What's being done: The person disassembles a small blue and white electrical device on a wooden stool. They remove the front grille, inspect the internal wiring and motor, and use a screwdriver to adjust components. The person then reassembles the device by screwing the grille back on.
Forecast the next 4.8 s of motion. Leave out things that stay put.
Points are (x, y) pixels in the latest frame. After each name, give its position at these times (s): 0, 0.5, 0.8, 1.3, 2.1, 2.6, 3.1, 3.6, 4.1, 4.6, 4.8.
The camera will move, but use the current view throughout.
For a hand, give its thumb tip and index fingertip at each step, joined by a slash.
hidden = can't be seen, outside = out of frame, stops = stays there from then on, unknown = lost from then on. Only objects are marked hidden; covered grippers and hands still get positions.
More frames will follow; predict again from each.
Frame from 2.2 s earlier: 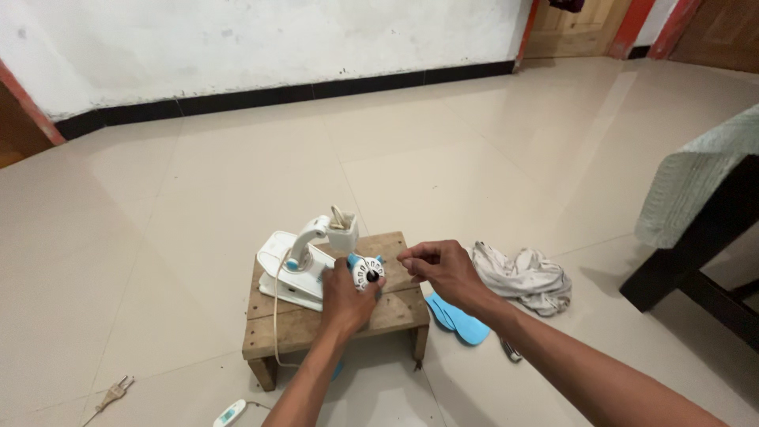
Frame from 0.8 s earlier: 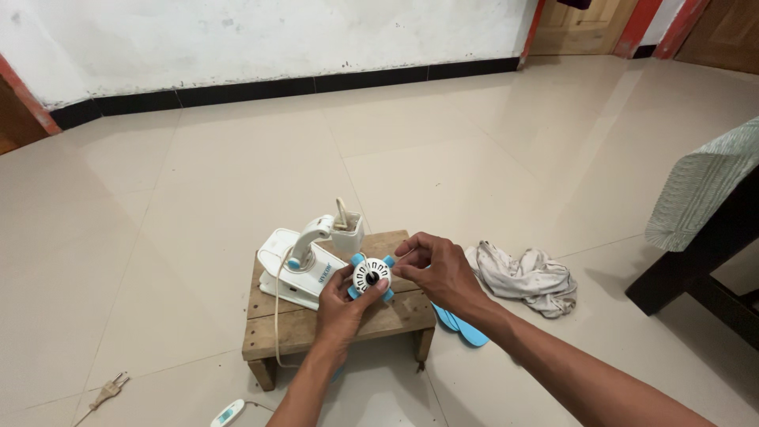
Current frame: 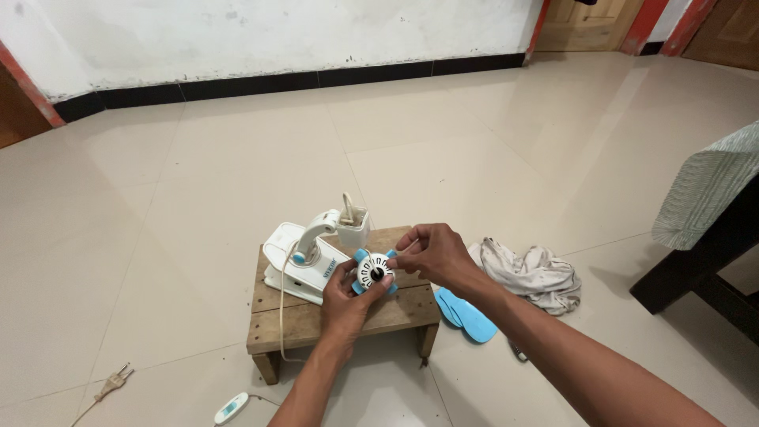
red-handled screwdriver: (518, 351) (518, 351) (518, 351) (518, 351) (518, 351) (518, 351) (512, 320) (504, 249) (442, 283) (456, 331) (434, 287)
removable metal screwdriver shaft: hidden hidden hidden hidden hidden (496, 306) (498, 299) (454, 230) (408, 263) (468, 270) (461, 225)
right hand: (389, 263)/(400, 254) (399, 273)/(401, 284) (399, 282)/(402, 291) (409, 285)/(411, 284) (407, 247)/(411, 246) (468, 261)/(480, 267) (514, 334)/(519, 317) (492, 254)/(496, 260) (438, 283)/(432, 275) (459, 299)/(443, 314) (447, 249)/(428, 254)

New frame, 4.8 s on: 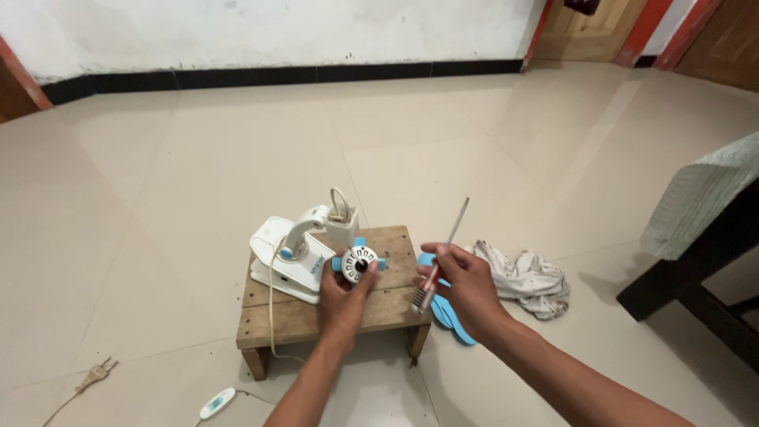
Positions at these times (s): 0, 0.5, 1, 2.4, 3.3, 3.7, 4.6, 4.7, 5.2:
red-handled screwdriver: (429, 283) (380, 278) (377, 280) (377, 283) (376, 284) (377, 282) (376, 286) (376, 285) (382, 272)
removable metal screwdriver shaft: (457, 224) (413, 238) (405, 220) (412, 262) (417, 251) (420, 251) (406, 259) (408, 258) (409, 235)
right hand: (442, 248)/(422, 253) (387, 258)/(381, 266) (417, 237)/(409, 236) (433, 258)/(430, 253) (426, 244)/(427, 251) (424, 249)/(424, 254) (399, 265)/(410, 265) (398, 264)/(408, 264) (379, 274)/(384, 275)

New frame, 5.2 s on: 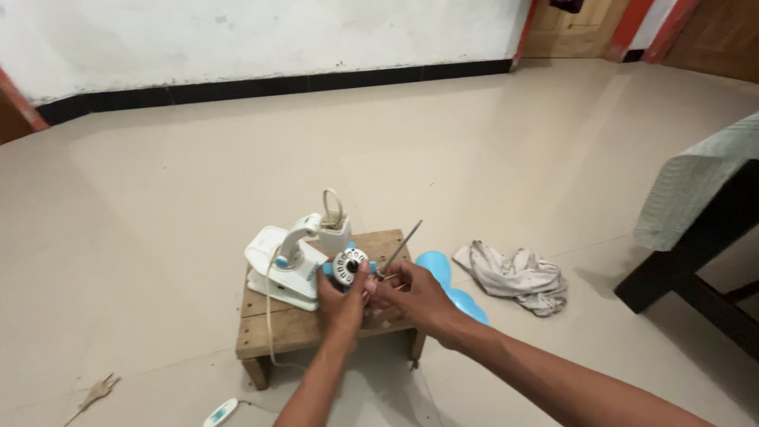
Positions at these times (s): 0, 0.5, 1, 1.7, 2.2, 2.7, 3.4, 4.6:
blue and white fan motor housing: (349, 267) (356, 269) (355, 269) (356, 271) (356, 270) (356, 270) (346, 289) (320, 291)
red-handled screwdriver: (378, 282) (427, 272) (420, 280) (416, 280) (416, 277) (410, 274) (401, 287) (402, 283)
removable metal screwdriver shaft: (403, 244) (431, 216) (381, 264) (381, 264) (380, 263) (378, 262) (369, 278) (364, 295)
left hand: (367, 265)/(340, 261) (373, 269)/(350, 259) (374, 271)/(339, 257) (376, 271)/(340, 258) (376, 270)/(341, 259) (376, 270)/(339, 259) (364, 296)/(339, 280) (318, 300)/(310, 288)
right hand: (375, 285)/(381, 285) (426, 260)/(416, 250) (416, 286)/(405, 265) (413, 287)/(402, 266) (415, 289)/(399, 267) (419, 287)/(395, 271) (396, 298)/(406, 288) (393, 292)/(401, 281)

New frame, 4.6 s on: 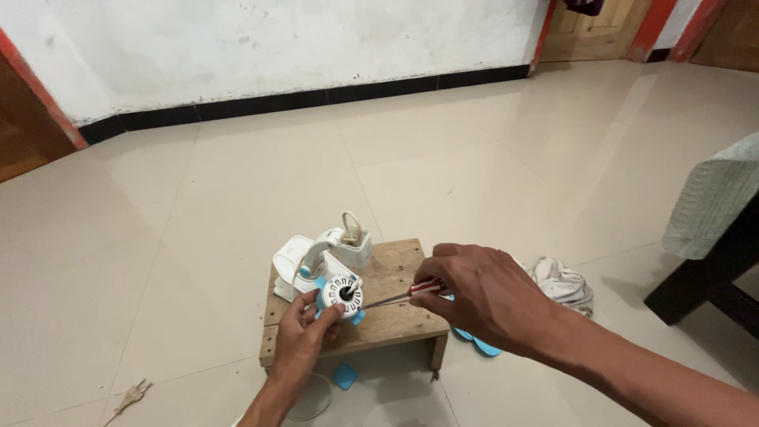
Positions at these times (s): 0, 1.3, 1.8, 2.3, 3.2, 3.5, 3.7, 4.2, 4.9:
blue and white fan motor housing: (342, 297) (322, 295) (323, 297) (327, 298) stops
red-handled screwdriver: (422, 289) (376, 322) (379, 311) (384, 300) (393, 300) stops
removable metal screwdriver shaft: (385, 301) (342, 318) (343, 312) (346, 305) (355, 309) stops
left hand: (339, 305)/(332, 294) (321, 289)/(325, 291) (326, 286)/(324, 302) (327, 285)/(323, 301) (335, 289)/(329, 294) stops
right hand: (413, 299)/(422, 288) (375, 332)/(391, 323) (379, 325)/(386, 307) (384, 313)/(393, 299) (379, 307)/(414, 311) (381, 320)/(392, 290) (385, 310)/(408, 303) (390, 316)/(404, 301) (383, 312)/(401, 297)

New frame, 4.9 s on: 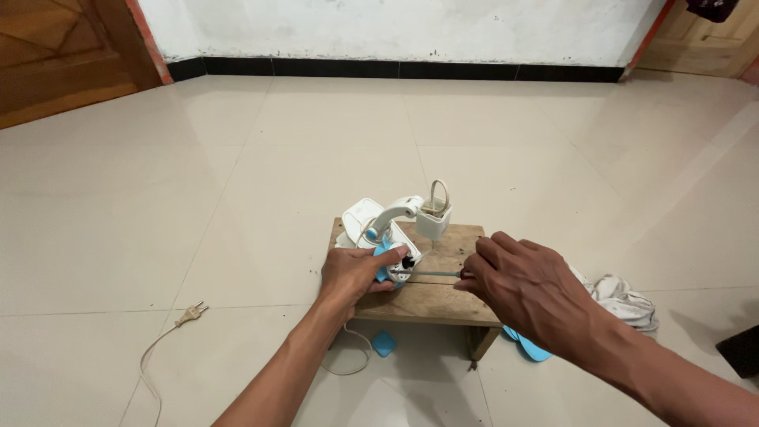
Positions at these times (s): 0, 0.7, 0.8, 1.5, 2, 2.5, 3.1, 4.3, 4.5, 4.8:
right hand: (458, 287)/(477, 276) (455, 286)/(481, 285) (455, 284)/(494, 302) (459, 294)/(494, 299) (453, 294)/(475, 280) (457, 297)/(485, 282) (452, 296)/(488, 276) (447, 294)/(475, 272) (453, 282)/(481, 274) (449, 292)/(476, 269)

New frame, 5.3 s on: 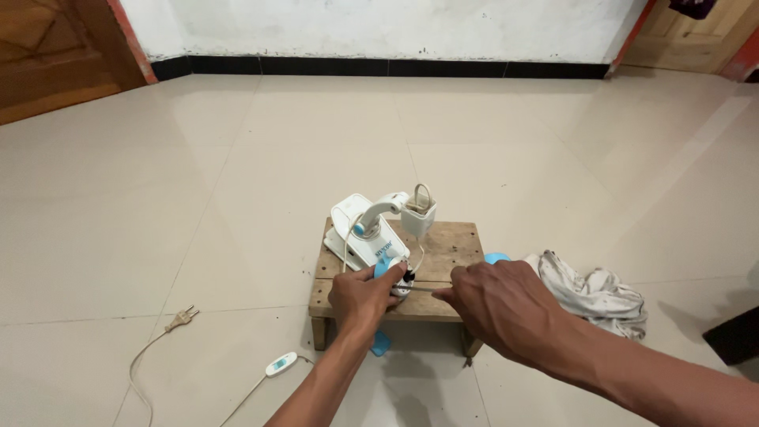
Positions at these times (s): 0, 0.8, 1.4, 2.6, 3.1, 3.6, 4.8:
blue and white fan motor housing: (395, 276) (385, 279) (377, 262) (379, 256) (378, 258) (374, 260) (370, 260)
red-handled screwdriver: (455, 293) (448, 297) (472, 285) (462, 283) (470, 282) (468, 296) (436, 291)
removable metal screwdriver shaft: (417, 288) (411, 287) (426, 270) (412, 268) (419, 270) (416, 279) (393, 271)
left hand: (403, 264)/(394, 271) (389, 266)/(384, 264) (399, 271)/(375, 237) (395, 268)/(375, 234) (391, 269)/(372, 231) (384, 278)/(366, 237) (380, 276)/(367, 237)
right hand: (436, 295)/(472, 297) (432, 291)/(454, 302) (464, 294)/(458, 278) (461, 302)/(450, 279) (460, 292)/(463, 271) (452, 312)/(456, 287) (431, 308)/(413, 279)

